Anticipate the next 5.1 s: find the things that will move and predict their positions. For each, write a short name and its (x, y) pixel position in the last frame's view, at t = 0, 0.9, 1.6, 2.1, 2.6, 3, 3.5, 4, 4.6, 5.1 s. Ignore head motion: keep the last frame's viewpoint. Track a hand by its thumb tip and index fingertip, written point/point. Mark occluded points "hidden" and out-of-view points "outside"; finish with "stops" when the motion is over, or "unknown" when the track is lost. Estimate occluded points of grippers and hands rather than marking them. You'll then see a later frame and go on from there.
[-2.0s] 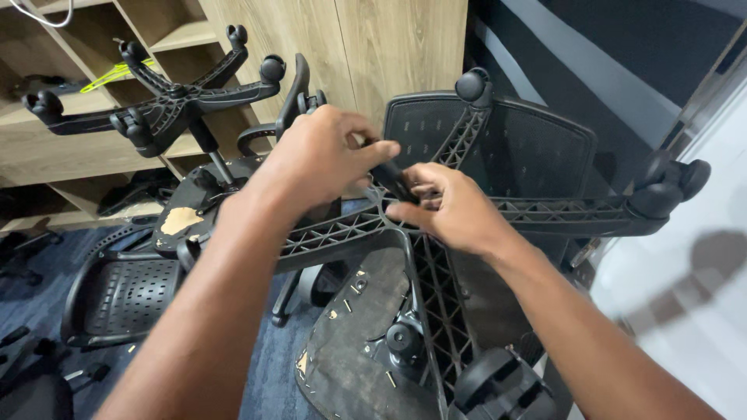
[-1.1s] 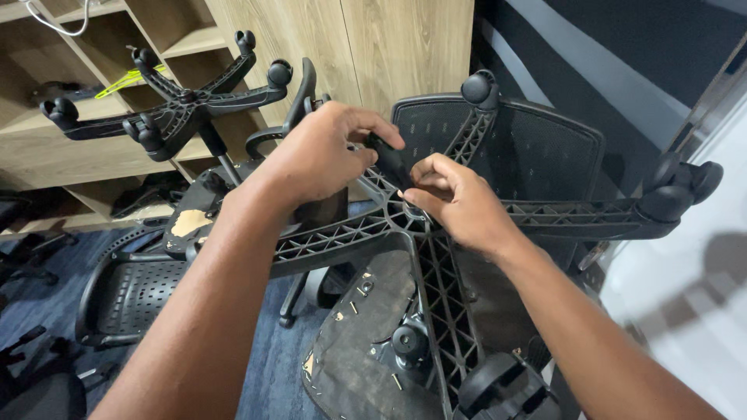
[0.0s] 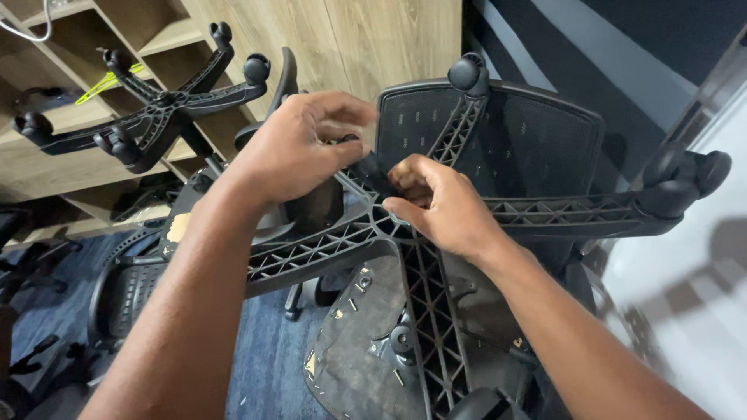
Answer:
black-handled screwdriver: (373, 177) (380, 176) (380, 176) (346, 169) (349, 157) (380, 161) (386, 183) (391, 175) (376, 173) (376, 154)
left hand: (368, 147)/(378, 115) (360, 147)/(374, 135) (353, 155)/(363, 130) (327, 121)/(327, 96) (319, 106)/(323, 79) (360, 110)/(364, 85) (384, 150)/(377, 124) (379, 149)/(390, 109) (342, 126)/(356, 100) (347, 104)/(356, 72)
right hand: (386, 206)/(391, 184) (395, 197)/(393, 175) (397, 213)/(395, 189) (351, 200)/(357, 180) (366, 195)/(367, 171) (390, 195)/(385, 173) (397, 217)/(387, 201) (396, 201)/(387, 185) (393, 196)/(382, 191) (390, 178)/(374, 165)

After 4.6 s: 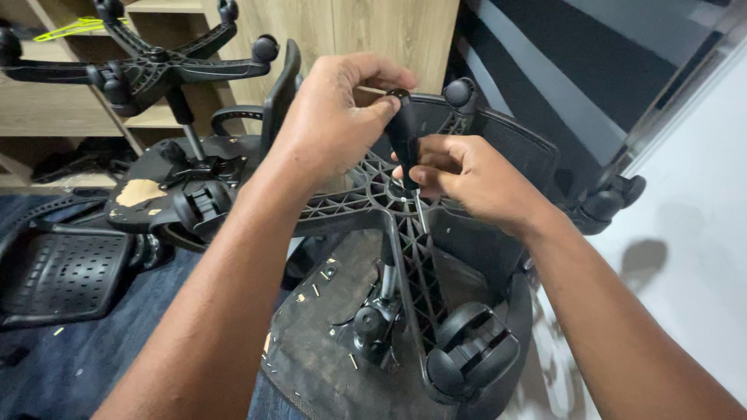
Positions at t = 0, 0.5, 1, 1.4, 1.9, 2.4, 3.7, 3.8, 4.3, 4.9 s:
black-handled screwdriver: (406, 149) (411, 133) (405, 150) (405, 153) (408, 152) (412, 145) (392, 150) (393, 159) (395, 163) (397, 133)
left hand: (393, 103)/(407, 84) (404, 85)/(416, 61) (399, 113)/(406, 97) (410, 115)/(386, 107) (410, 123)/(405, 105) (427, 110)/(418, 94) (387, 103)/(391, 95) (380, 120)/(394, 107) (386, 129)/(372, 119) (398, 88)/(393, 72)
right hand: (414, 172)/(401, 169) (416, 156)/(400, 145) (404, 179)/(412, 156) (397, 182)/(395, 169) (397, 177)/(403, 155) (404, 173)/(412, 140) (393, 181)/(398, 156) (392, 187)/(397, 166) (395, 184)/(405, 165) (394, 165)/(391, 148)

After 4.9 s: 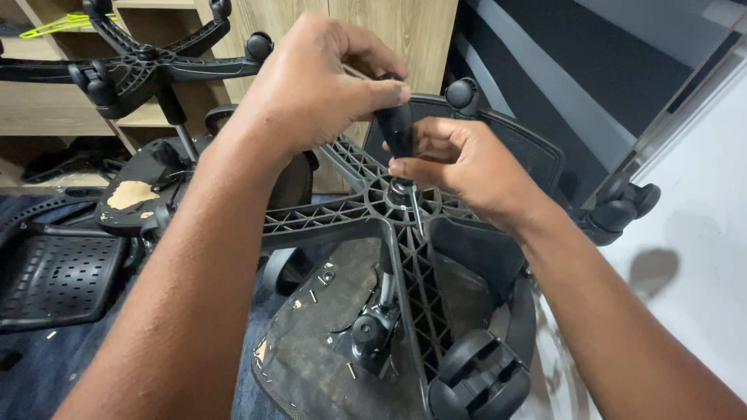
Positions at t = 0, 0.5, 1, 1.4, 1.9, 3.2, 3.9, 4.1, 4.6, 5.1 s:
black-handled screwdriver: (400, 139) (401, 162) (394, 168) (434, 149) (439, 130) (432, 165) (440, 171) (445, 175) stops
left hand: (401, 92)/(396, 74) (379, 141)/(409, 118) (399, 138)/(408, 111) (397, 158)/(395, 113) (432, 165)/(432, 150) (431, 195)/(423, 174) (437, 196)/(421, 172) (434, 195)/(437, 182) (437, 207)/(437, 188) (434, 206)/(424, 185)
right hand: (396, 172)/(394, 154) (396, 187)/(397, 175) (391, 179)/(390, 149) (425, 149)/(423, 124) (467, 93)/(465, 62) (441, 143)/(444, 124) (448, 157)/(446, 132) (460, 148)/(477, 150) (455, 155)/(478, 156) (455, 160)/(479, 149)

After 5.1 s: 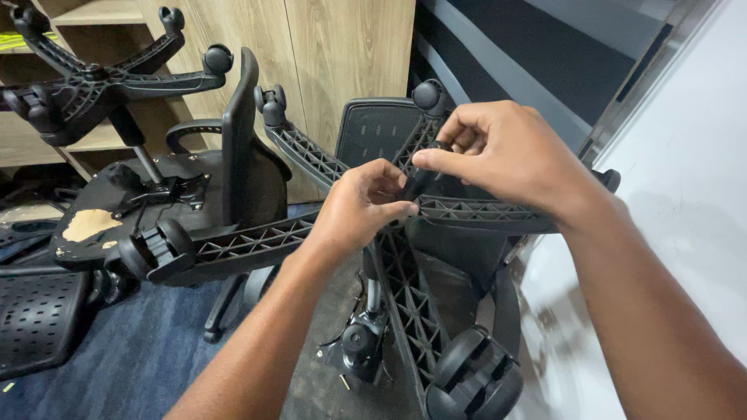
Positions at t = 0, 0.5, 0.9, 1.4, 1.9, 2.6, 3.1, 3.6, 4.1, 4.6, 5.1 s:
black-handled screwdriver: (417, 183) (418, 188) (415, 179) (410, 160) (398, 177) (398, 174) (398, 173) (393, 177) (401, 175) (388, 152) (379, 177)
left hand: (412, 211)/(400, 190) (413, 210)/(402, 182) (415, 206)/(408, 185) (405, 190)/(407, 168) (393, 207)/(395, 192) (403, 196)/(389, 172) (400, 197)/(386, 178) (398, 206)/(385, 176) (395, 201)/(385, 175) (378, 181)/(390, 164) (373, 206)/(368, 187)
right hand: (428, 166)/(450, 153) (430, 173)/(446, 153) (416, 168)/(424, 143) (427, 149)/(425, 125) (407, 169)/(399, 132) (396, 161)/(408, 128) (408, 160)/(402, 141) (413, 149)/(426, 146) (402, 159)/(414, 126) (411, 130)/(405, 109) (391, 148)/(410, 152)

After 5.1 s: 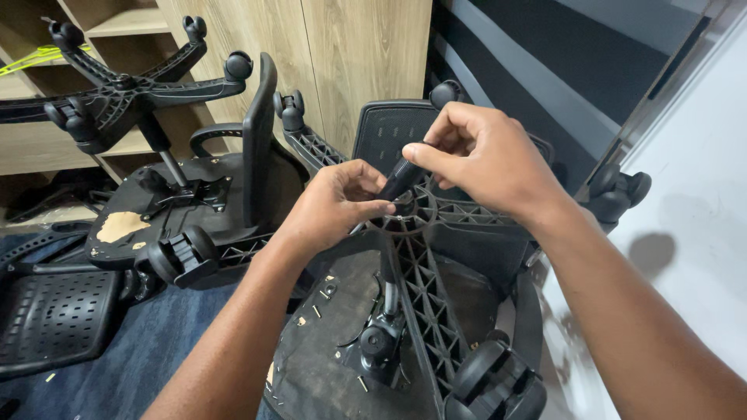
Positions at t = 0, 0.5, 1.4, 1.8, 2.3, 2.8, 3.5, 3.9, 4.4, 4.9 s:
black-handled screwdriver: (397, 183) (391, 174) (400, 195) (401, 203) (412, 218) (415, 216) (416, 225) (410, 222) (413, 220) (417, 217)
left hand: (391, 211)/(386, 192) (381, 202)/(378, 184) (394, 218)/(391, 193) (395, 224)/(392, 195) (402, 236)/(402, 206) (408, 238)/(396, 207) (414, 243)/(413, 210) (407, 242)/(402, 210) (404, 243)/(396, 216) (401, 236)/(400, 214)
right hand: (409, 154)/(428, 157) (416, 142)/(423, 140) (427, 178)/(438, 170) (435, 206)/(423, 179) (445, 228)/(435, 203) (440, 226)/(429, 207) (448, 213)/(453, 235) (445, 213)/(450, 234) (445, 205)/(444, 231) (440, 210)/(439, 222)

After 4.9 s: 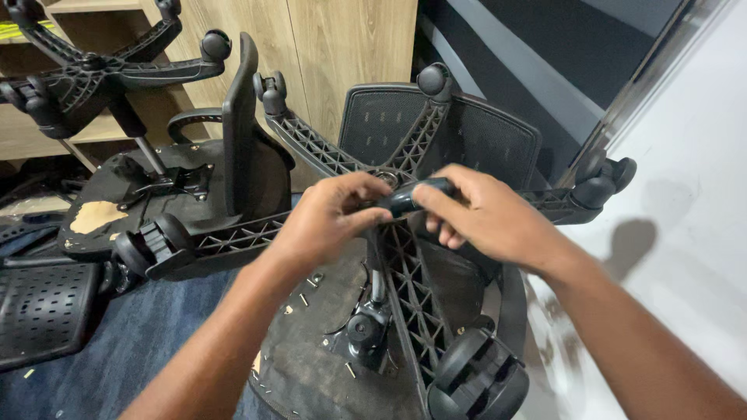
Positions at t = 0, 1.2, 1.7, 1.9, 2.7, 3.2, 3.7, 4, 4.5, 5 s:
black-handled screwdriver: (400, 202) (387, 188) (387, 193) (389, 189) (461, 150) (464, 162) (454, 171) (447, 182) (449, 188) (447, 178)
left hand: (385, 221)/(384, 199) (374, 209)/(377, 196) (375, 211)/(380, 196) (365, 200)/(380, 196) (456, 171)/(452, 130) (450, 179)/(458, 147) (453, 188)/(444, 158) (440, 196)/(439, 165) (434, 204)/(442, 169) (437, 198)/(435, 166)
right hand: (424, 195)/(423, 207) (400, 180)/(406, 176) (401, 171)/(416, 209) (404, 191)/(397, 175) (488, 150)/(482, 143) (487, 182)/(477, 149) (462, 186)/(472, 174) (460, 202)/(455, 171) (456, 206)/(460, 187) (449, 189)/(457, 180)

